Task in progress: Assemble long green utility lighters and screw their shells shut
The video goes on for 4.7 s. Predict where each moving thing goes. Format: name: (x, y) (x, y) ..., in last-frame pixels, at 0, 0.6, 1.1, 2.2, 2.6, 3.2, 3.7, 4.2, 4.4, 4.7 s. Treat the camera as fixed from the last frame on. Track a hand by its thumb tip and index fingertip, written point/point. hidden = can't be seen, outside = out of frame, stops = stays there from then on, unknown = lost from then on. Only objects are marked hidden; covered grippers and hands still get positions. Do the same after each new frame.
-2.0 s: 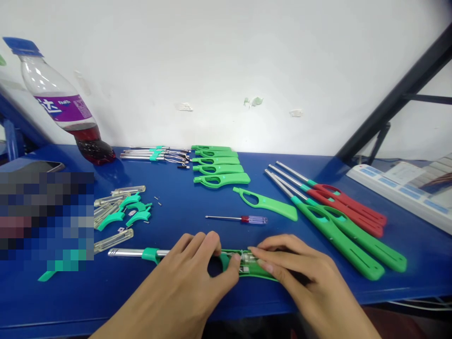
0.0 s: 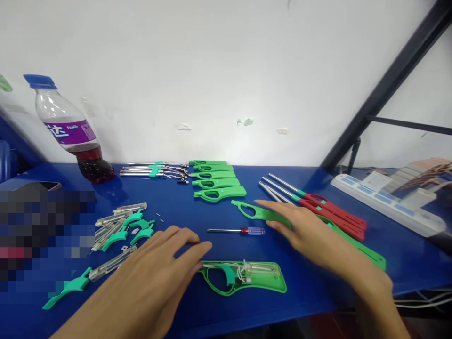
long green utility lighter: (239, 276) (236, 277) (236, 277) (231, 279) (230, 280) (238, 276) stops
green lighter shell cover half: (263, 214) (259, 215) (271, 216) (251, 271) (248, 275) (245, 277) stops
left hand: (188, 258)/(211, 248) (182, 251)/(200, 249) (176, 251)/(198, 246) (202, 264)/(200, 274) (199, 266)/(206, 272) (189, 269)/(196, 277) (188, 270)/(194, 279) (189, 270)/(194, 283) (190, 267)/(196, 281) (184, 269)/(197, 283)
right hand: (269, 220)/(256, 203) (269, 219)/(255, 207) (276, 219)/(267, 204) (255, 281)/(235, 254) (254, 282)/(238, 263) (252, 283)/(233, 272) (250, 282)/(230, 267) (248, 282)/(229, 269) (247, 282)/(231, 276) (246, 276)/(230, 273)

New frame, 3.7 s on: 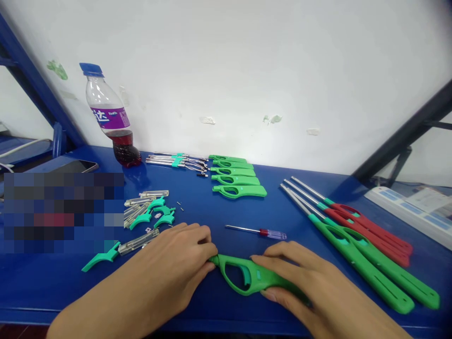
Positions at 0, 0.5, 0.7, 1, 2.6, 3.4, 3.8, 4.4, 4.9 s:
long green utility lighter: (254, 277) (255, 277) (255, 277) (256, 278) (272, 273) (269, 273) (254, 268) (260, 267) (260, 267)
green lighter shell cover half: (263, 278) (262, 278) (262, 278) (260, 278) (282, 280) (281, 277) (266, 270) hidden hidden
left hand: (206, 260)/(210, 270) (207, 260)/(211, 274) (208, 258)/(213, 272) (202, 258)/(213, 274) (210, 243)/(236, 243) (207, 266)/(247, 248) (207, 279)/(232, 270) unknown
right hand: (267, 285)/(248, 265) (265, 285)/(246, 267) (264, 284)/(248, 274) (264, 277)/(247, 272) unknown

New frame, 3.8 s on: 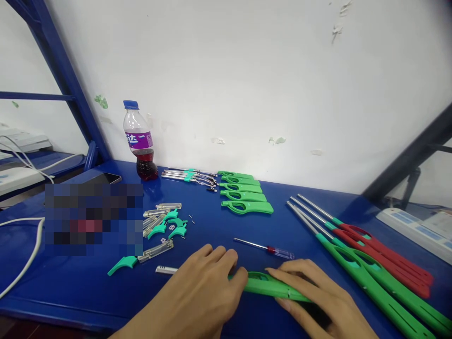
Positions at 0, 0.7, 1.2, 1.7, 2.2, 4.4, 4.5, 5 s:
long green utility lighter: (263, 284) (268, 283) (268, 283) (268, 283) (268, 283) (268, 283) (268, 283) (243, 276)
small screwdriver with purple and red handle: (268, 249) (268, 249) (268, 247) (268, 242) (264, 240) (341, 271) (352, 271) (368, 269)
tiny metal screw: hidden hidden hidden hidden (285, 294) (274, 269) (282, 271) hidden
right hand: (278, 293)/(265, 273) (305, 261)/(288, 244) (300, 254)/(289, 252) (284, 247)/(282, 254) (276, 244)/(278, 247) (365, 272)/(373, 253) (380, 271)/(393, 263) (370, 270)/(365, 257)

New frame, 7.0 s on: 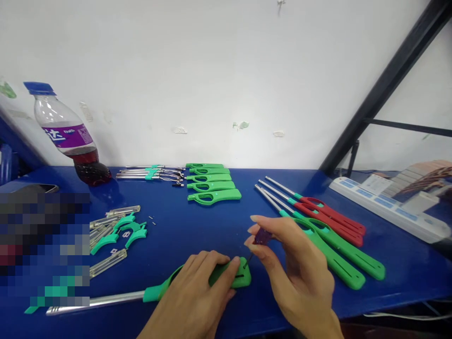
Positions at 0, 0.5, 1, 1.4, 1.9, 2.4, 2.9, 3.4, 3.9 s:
right hand: (255, 244)/(253, 221) (247, 253)/(246, 230) (246, 252)/(244, 235) (256, 247)/(257, 232) (253, 249)/(255, 228) (256, 255)/(250, 229) (258, 251)/(255, 221) (257, 249)/(260, 228) (261, 249)/(257, 227)

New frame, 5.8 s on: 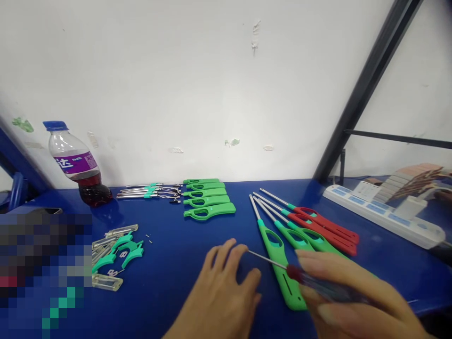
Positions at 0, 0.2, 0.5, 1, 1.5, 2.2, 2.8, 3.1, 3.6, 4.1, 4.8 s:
small screwdriver with purple and red handle: hidden hidden (222, 254) (242, 242) stops
green lighter shell base half: hidden hidden hidden hidden (206, 279) (208, 274) (208, 273) (206, 275) (201, 291) (203, 293) (203, 300)
green lighter shell cover half: (210, 211) (210, 211) (211, 212) (211, 229) (213, 249) (198, 239) stops
metal nozzle tube with teal collar and wires: hidden hidden hidden hidden hidden hidden hidden hidden (154, 277) (152, 301) (145, 307)
left hand: (253, 290)/(257, 273) (203, 252)/(215, 244) (197, 229)/(203, 221) (190, 242)/(195, 245) (198, 259)/(193, 264) (151, 219)/(148, 208) (150, 203)/(150, 193) unknown

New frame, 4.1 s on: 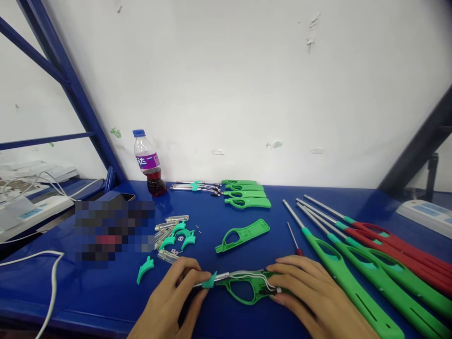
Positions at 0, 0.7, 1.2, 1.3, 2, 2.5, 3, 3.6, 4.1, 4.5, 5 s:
green lighter shell base half: (254, 286) (256, 293) stops
metal nozzle tube with teal collar and wires: (210, 281) (207, 284) (207, 294) (207, 293) (213, 288) (213, 290) stops
left hand: (202, 285)/(212, 276) (198, 292)/(208, 272) (203, 296)/(212, 287) (203, 294)/(213, 282) (199, 293)/(218, 280) (202, 295)/(217, 279) (197, 298)/(217, 280) (199, 298)/(216, 282) (198, 295)/(217, 281) (194, 295)/(218, 282) (197, 293)/(221, 282)
right hand: (273, 290)/(263, 281) (278, 298)/(268, 289) (277, 296)/(268, 287) (278, 297)/(269, 287) (278, 299)/(268, 288) (278, 300)/(268, 286) (278, 301)/(267, 284) (285, 292)/(275, 293) (287, 292)/(276, 298) (283, 297)/(276, 302) (279, 301)/(274, 304)

